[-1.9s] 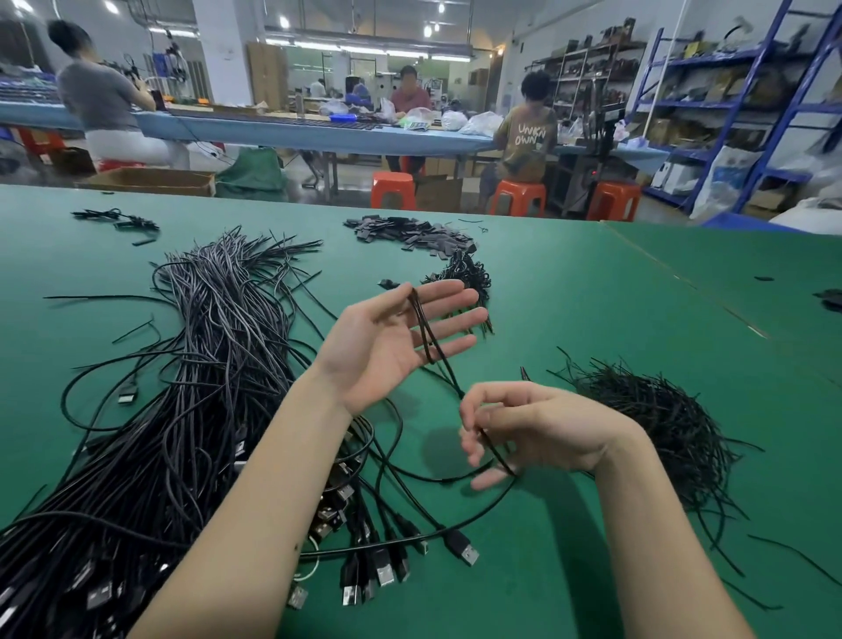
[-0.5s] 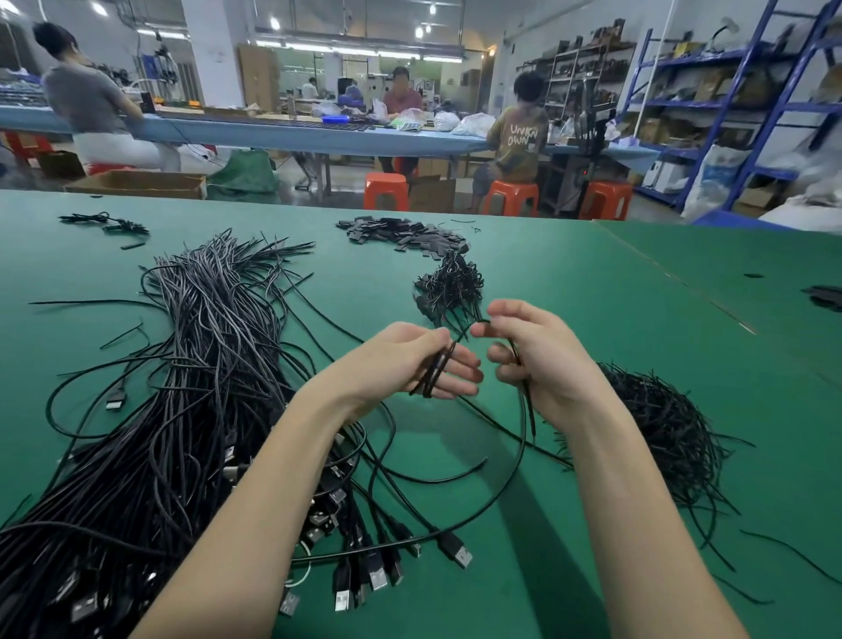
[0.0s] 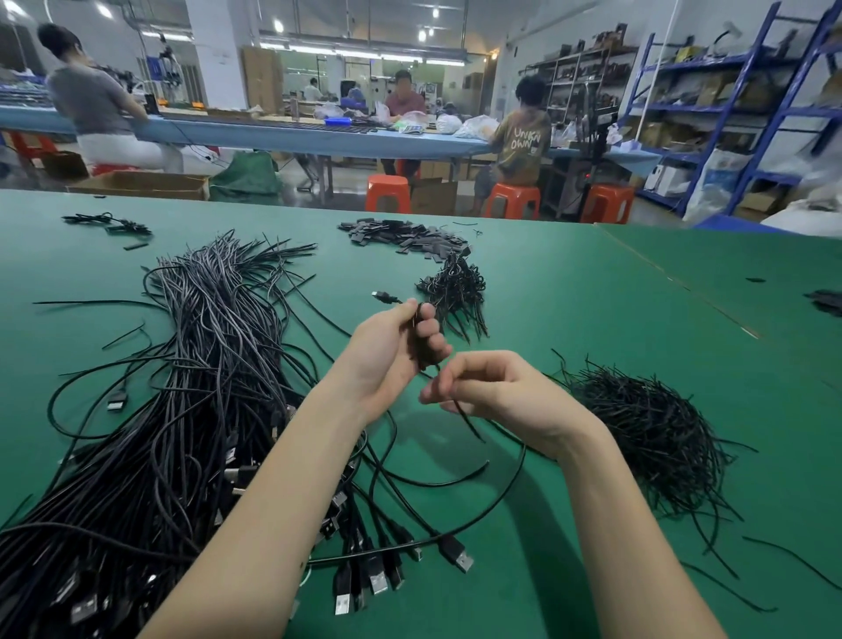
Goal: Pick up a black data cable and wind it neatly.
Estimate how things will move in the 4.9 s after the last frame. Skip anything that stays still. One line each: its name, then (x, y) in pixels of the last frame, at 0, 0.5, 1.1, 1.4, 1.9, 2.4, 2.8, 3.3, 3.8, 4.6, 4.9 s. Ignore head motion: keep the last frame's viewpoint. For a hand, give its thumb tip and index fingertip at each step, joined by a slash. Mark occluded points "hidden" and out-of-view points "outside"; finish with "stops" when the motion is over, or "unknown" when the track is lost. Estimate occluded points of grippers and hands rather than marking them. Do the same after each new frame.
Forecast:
black USB data cable: (420, 349) (456, 353) (460, 336) (479, 345) (429, 340) (425, 345) (428, 341) (426, 341) (431, 348) (414, 334) (429, 344)
black twist tie: hidden hidden hidden hidden hidden hidden hidden (537, 373) (432, 330) (401, 305) (450, 343)
left hand: (416, 299)/(434, 314) (447, 310)/(453, 344) (452, 336)/(458, 340) (473, 339)/(474, 339) (417, 318)/(420, 325) (415, 322)/(417, 328) (418, 325)/(420, 332) (415, 328)/(416, 334) (428, 326)/(428, 338) (403, 312)/(407, 323) (435, 324)/(429, 339)
right hand: (443, 394)/(443, 397) (470, 331)/(466, 330) (463, 307)/(458, 316) (475, 325)/(473, 330) (538, 343)/(526, 345) (553, 376)/(556, 380) (548, 387)/(553, 381) (544, 377)/(548, 374) (447, 332)/(438, 320) (437, 322)/(436, 318) (453, 346)/(448, 344)

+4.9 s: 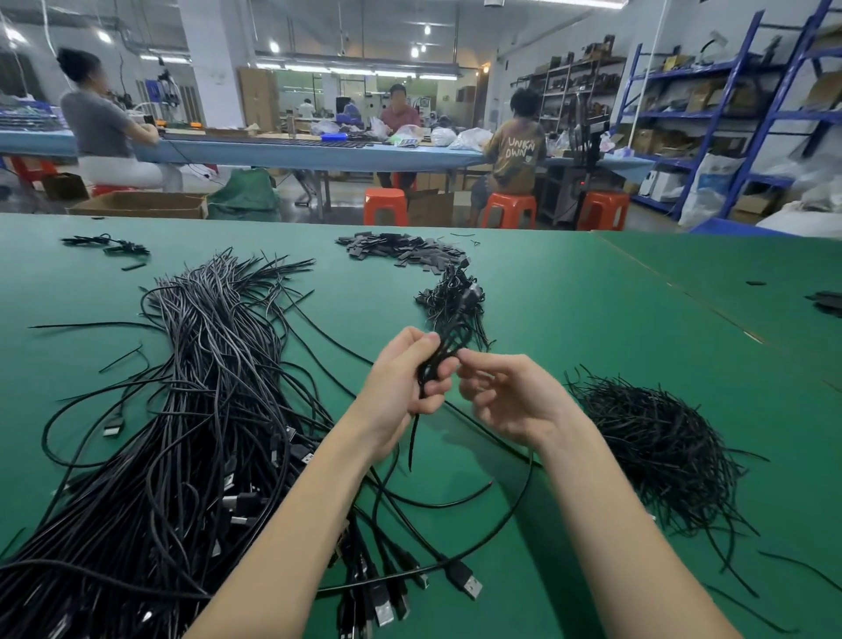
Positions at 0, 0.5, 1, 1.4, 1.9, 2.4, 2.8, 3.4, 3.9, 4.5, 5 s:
black USB data cable: (432, 358) (479, 383) (478, 382) (491, 396) (485, 355) (426, 347) (424, 355) (437, 348) (428, 351) (443, 338) (419, 352)
black twist tie: (453, 357) (489, 372) (491, 370) (488, 380) (476, 352) (439, 334) (440, 334) (444, 332) (437, 338) (450, 340) (433, 338)
left hand: (437, 338)/(431, 354) (480, 380)/(489, 376) (474, 381)/(465, 382) (485, 395)/(493, 391) (475, 361)/(471, 361) (441, 339)/(442, 334) (439, 347)/(443, 335) (440, 336)/(434, 317) (434, 336)/(429, 318) (446, 343)/(439, 321) (432, 334)/(430, 326)
right hand: (455, 360)/(451, 358) (481, 365)/(475, 366) (481, 366)/(481, 363) (484, 390)/(476, 384) (527, 306)/(516, 301) (444, 333)/(452, 333) (441, 329)/(444, 338) (448, 331)/(450, 340) (444, 347)/(452, 317) (448, 337)/(456, 347) (434, 347)/(436, 334)

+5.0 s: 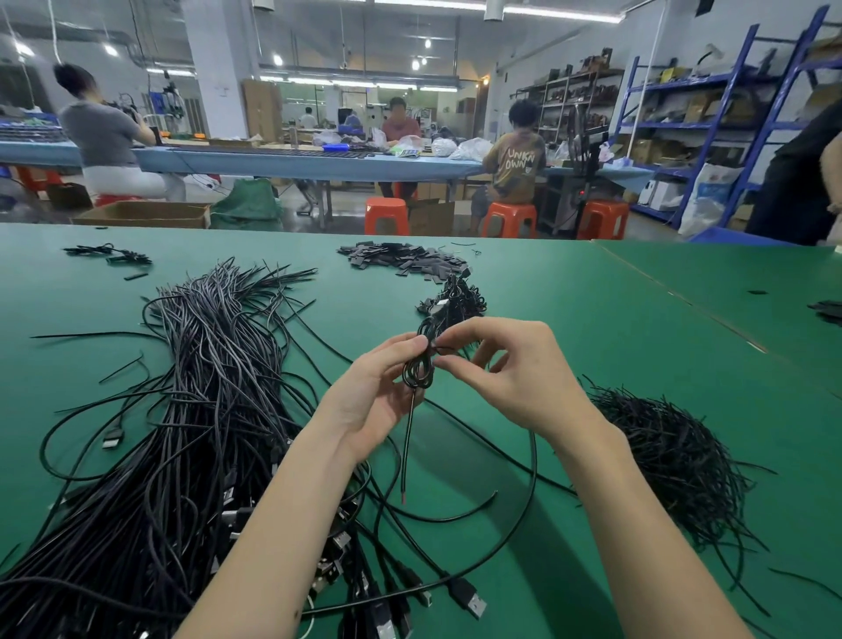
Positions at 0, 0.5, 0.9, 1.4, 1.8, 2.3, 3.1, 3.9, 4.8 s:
black USB data cable: (420, 364) (423, 359) (426, 363) (414, 361) (425, 363) (417, 368) (415, 372) (424, 363) (456, 295)
left hand: (433, 346)/(431, 338) (431, 344)/(424, 335) (433, 347)/(424, 335) (424, 343)/(420, 340) (438, 349)/(421, 337) (429, 353)/(423, 345) (423, 354)/(421, 350) (423, 355)/(414, 347) (415, 366)/(414, 367)
right hand: (435, 359)/(437, 346) (445, 344)/(443, 341) (438, 349)/(445, 357) (437, 366)/(436, 338) (433, 359)/(440, 365) (431, 367)/(431, 359) (428, 364)/(428, 357) (421, 375)/(430, 355) (457, 285)/(460, 286)

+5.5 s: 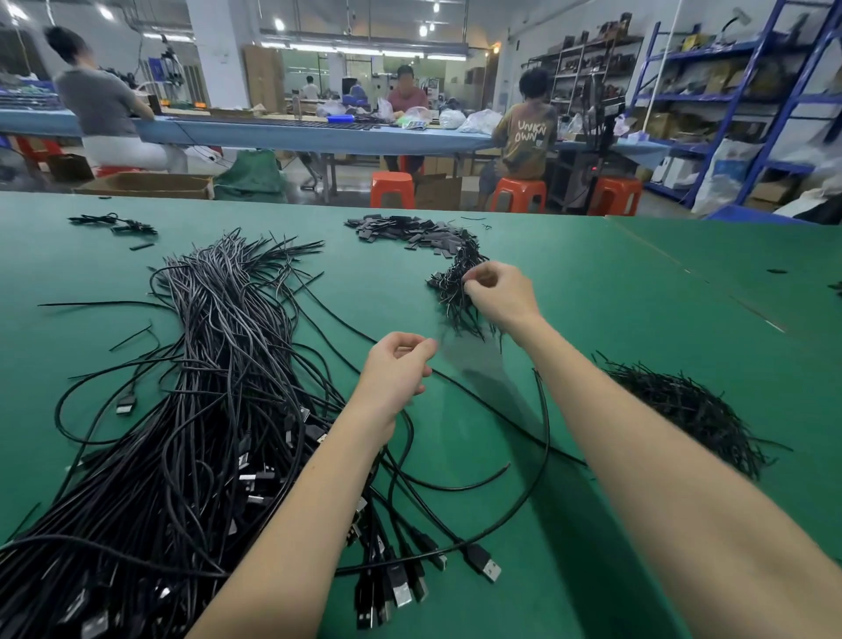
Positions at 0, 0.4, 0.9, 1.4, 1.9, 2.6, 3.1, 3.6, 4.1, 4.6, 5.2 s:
black USB data cable: (463, 389) (468, 392) (489, 377) (429, 327) (469, 384) (456, 385) (515, 403) (446, 367) (450, 361) (429, 332) (458, 374)
left hand: (431, 338)/(428, 342) (429, 340)/(427, 342) (488, 373)/(498, 402) (429, 321)/(434, 322) (484, 338)/(505, 361) (409, 265)/(454, 256) (458, 327)/(493, 356) (392, 275)/(444, 267) (449, 333)/(473, 363) (412, 288)/(457, 289) (463, 342)/(483, 379)
right hand: (469, 286)/(462, 283) (464, 396)/(466, 377) (475, 339)/(465, 333) (473, 353)/(475, 347) (482, 304)/(476, 313) (443, 398)/(430, 412) (488, 311)/(484, 299) (460, 417)/(465, 412) (487, 315)/(470, 306) (448, 408)/(455, 409) (493, 337)/(486, 330)

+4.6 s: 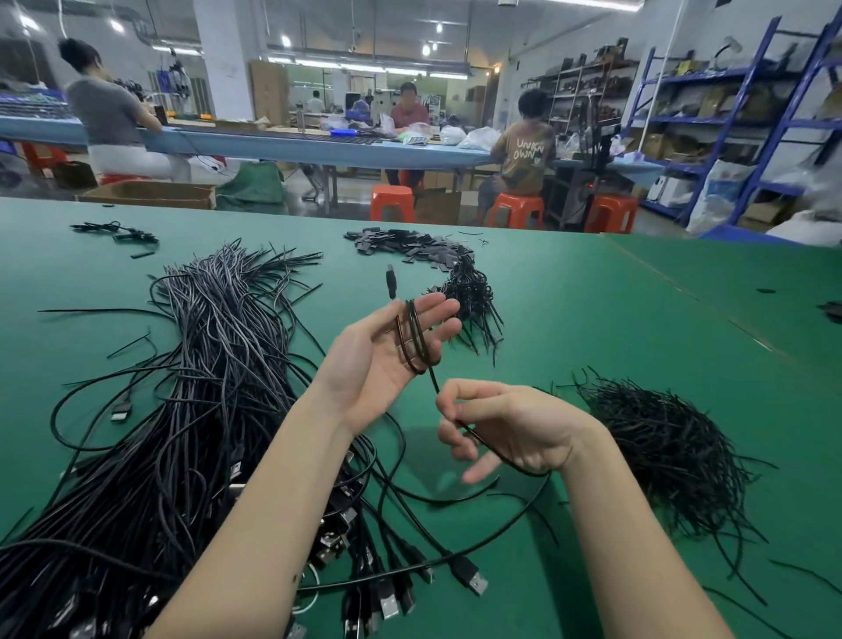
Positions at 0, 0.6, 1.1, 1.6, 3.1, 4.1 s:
black USB data cable: (418, 345) (443, 386) (426, 352) (421, 352) (478, 347) (445, 351)
left hand: (406, 302)/(450, 304) (455, 354)/(474, 391) (414, 325)/(448, 341) (403, 309)/(414, 324) (469, 341)/(474, 342) (434, 336)/(434, 345)
right hand: (438, 419)/(445, 420) (485, 350)/(478, 344) (450, 367)/(442, 355) (464, 367)/(449, 359) (470, 324)/(471, 335) (556, 400)/(539, 394)

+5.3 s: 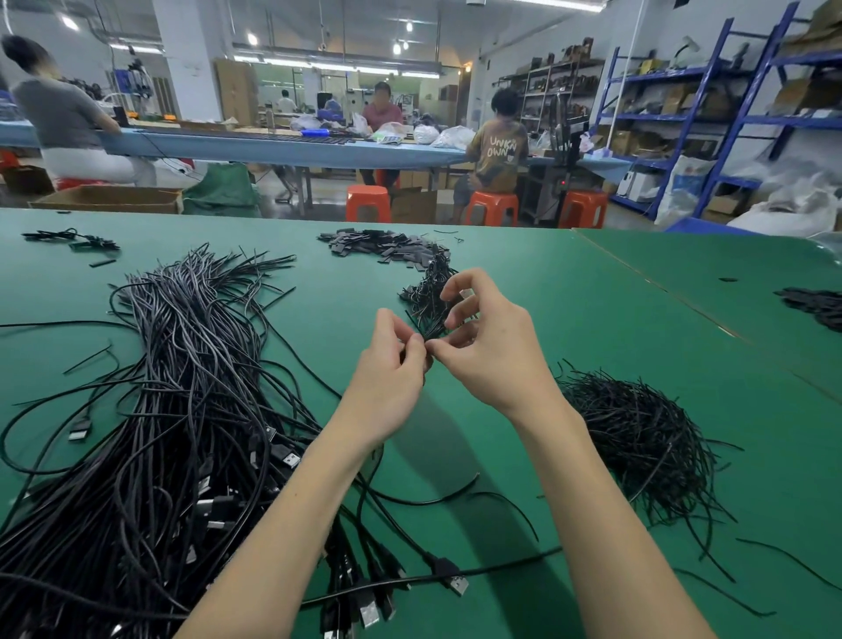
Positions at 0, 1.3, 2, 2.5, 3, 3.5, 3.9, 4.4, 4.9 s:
black USB data cable: (418, 343) (477, 366) (404, 357) (394, 362) (416, 352) (425, 344) (415, 345) (422, 351) (407, 350)
black twist tie: (426, 347) (467, 359) (427, 342) (412, 341) (425, 331) (432, 349) (426, 336) (430, 346) (416, 344)
left hand: (416, 331)/(411, 343) (470, 360)/(449, 370) (427, 344)/(415, 353) (414, 347)/(412, 349) (414, 333)/(423, 330) (429, 362)/(428, 336) (421, 340)/(421, 333) (428, 352)/(439, 333) (421, 347)/(415, 331)
right hand: (436, 341)/(445, 302) (471, 362)/(468, 364) (434, 332)/(437, 337) (417, 337)/(416, 344) (431, 330)/(432, 334) (431, 350)/(431, 357) (456, 328)/(446, 312) (432, 344)/(439, 348) (422, 361)/(422, 338)

